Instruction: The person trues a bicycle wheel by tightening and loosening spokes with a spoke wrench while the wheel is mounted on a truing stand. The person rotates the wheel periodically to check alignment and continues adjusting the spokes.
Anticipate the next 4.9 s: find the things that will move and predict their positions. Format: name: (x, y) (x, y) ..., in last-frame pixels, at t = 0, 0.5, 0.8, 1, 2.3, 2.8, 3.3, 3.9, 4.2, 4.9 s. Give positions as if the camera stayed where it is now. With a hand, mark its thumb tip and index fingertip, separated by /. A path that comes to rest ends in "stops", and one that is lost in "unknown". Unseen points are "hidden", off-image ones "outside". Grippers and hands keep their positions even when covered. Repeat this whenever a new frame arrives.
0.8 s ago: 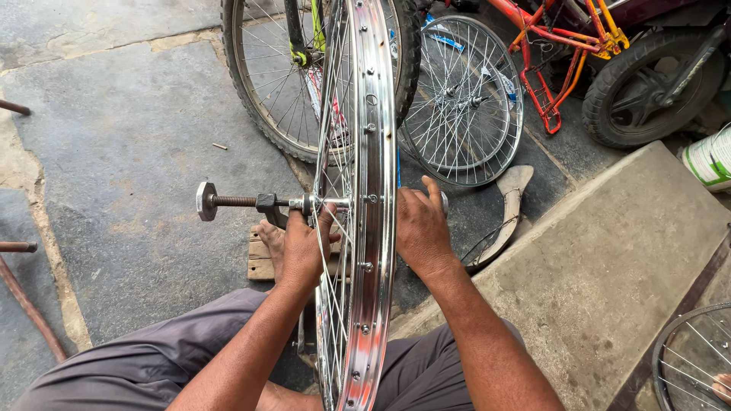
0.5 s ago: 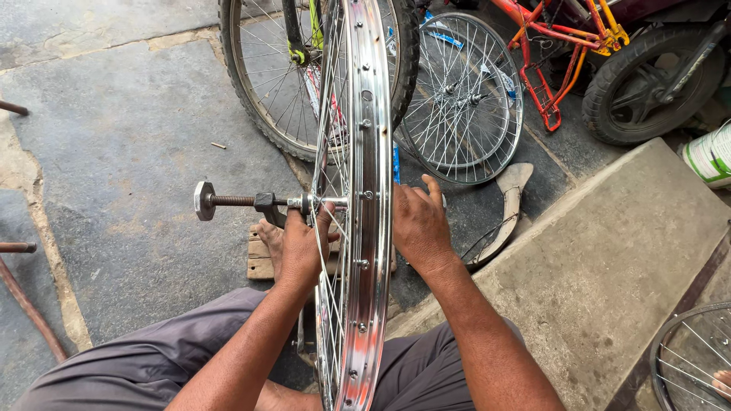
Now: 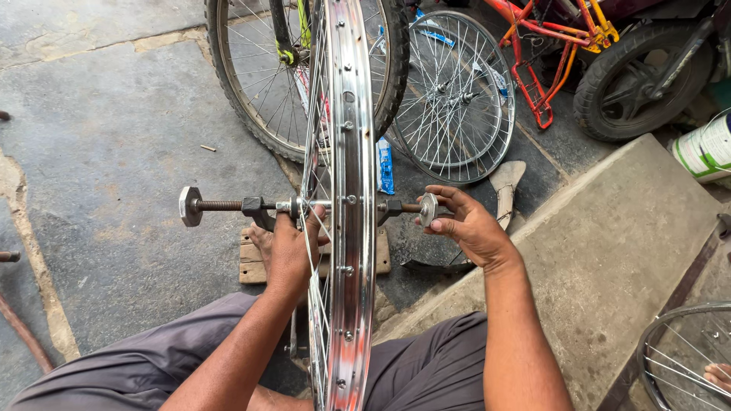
chrome spoked bicycle wheel: (340, 205) (342, 205) (391, 226) stops
threaded clamp screw with metal knob: (198, 205) (198, 205) (198, 205) (201, 203) (207, 198) (197, 200) (197, 200) (197, 200) (197, 200) (208, 194)
left hand: (321, 211)/(306, 223) (327, 218)/(302, 214) (276, 230)/(271, 223) (214, 155)/(205, 162) (209, 178)/(198, 181) (297, 344)/(296, 344) (299, 331)/(298, 329) (293, 328)/(293, 334) (273, 301)/(265, 302) (214, 168)/(217, 181)
right hand: (431, 218)/(428, 192) (435, 205)/(420, 193) (435, 189)/(422, 186) (428, 182)/(425, 201) (435, 189)/(432, 191) (350, 340)/(353, 337) (348, 336)/(346, 325) (346, 336)/(347, 324) (393, 277)/(396, 267) (437, 180)/(432, 197)

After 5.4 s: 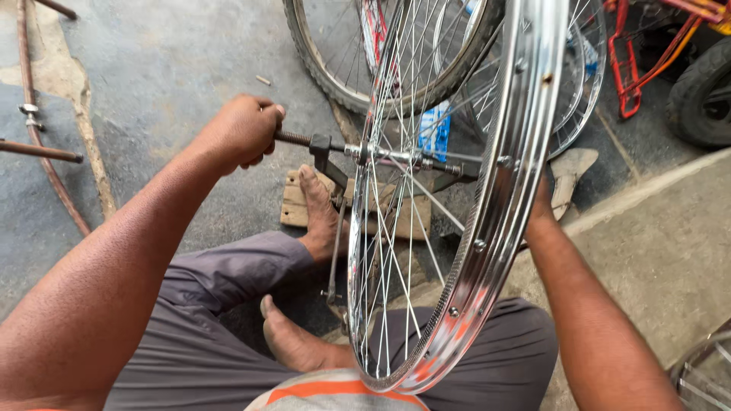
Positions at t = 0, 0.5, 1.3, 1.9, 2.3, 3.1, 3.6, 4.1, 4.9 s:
chrome spoked bicycle wheel: (448, 171) (448, 171) (448, 171) (448, 171) (448, 171) (448, 171) (448, 171) (434, 162) (420, 163)
left hand: (278, 109)/(277, 133) (271, 100)/(272, 124) (274, 99)/(270, 118) (272, 106)/(265, 125) (266, 104)/(271, 114) (270, 107)/(270, 120) (280, 114)/(275, 103) (336, 165)/(338, 159) (342, 164)/(339, 161)
right hand: (501, 155)/(491, 163) (509, 149)/(493, 159) (488, 171)/(480, 175) (496, 154)/(486, 167) (489, 177)/(482, 188) (504, 156)/(498, 171) (491, 154)/(488, 166) (417, 169)/(423, 158) (424, 169)/(424, 162)

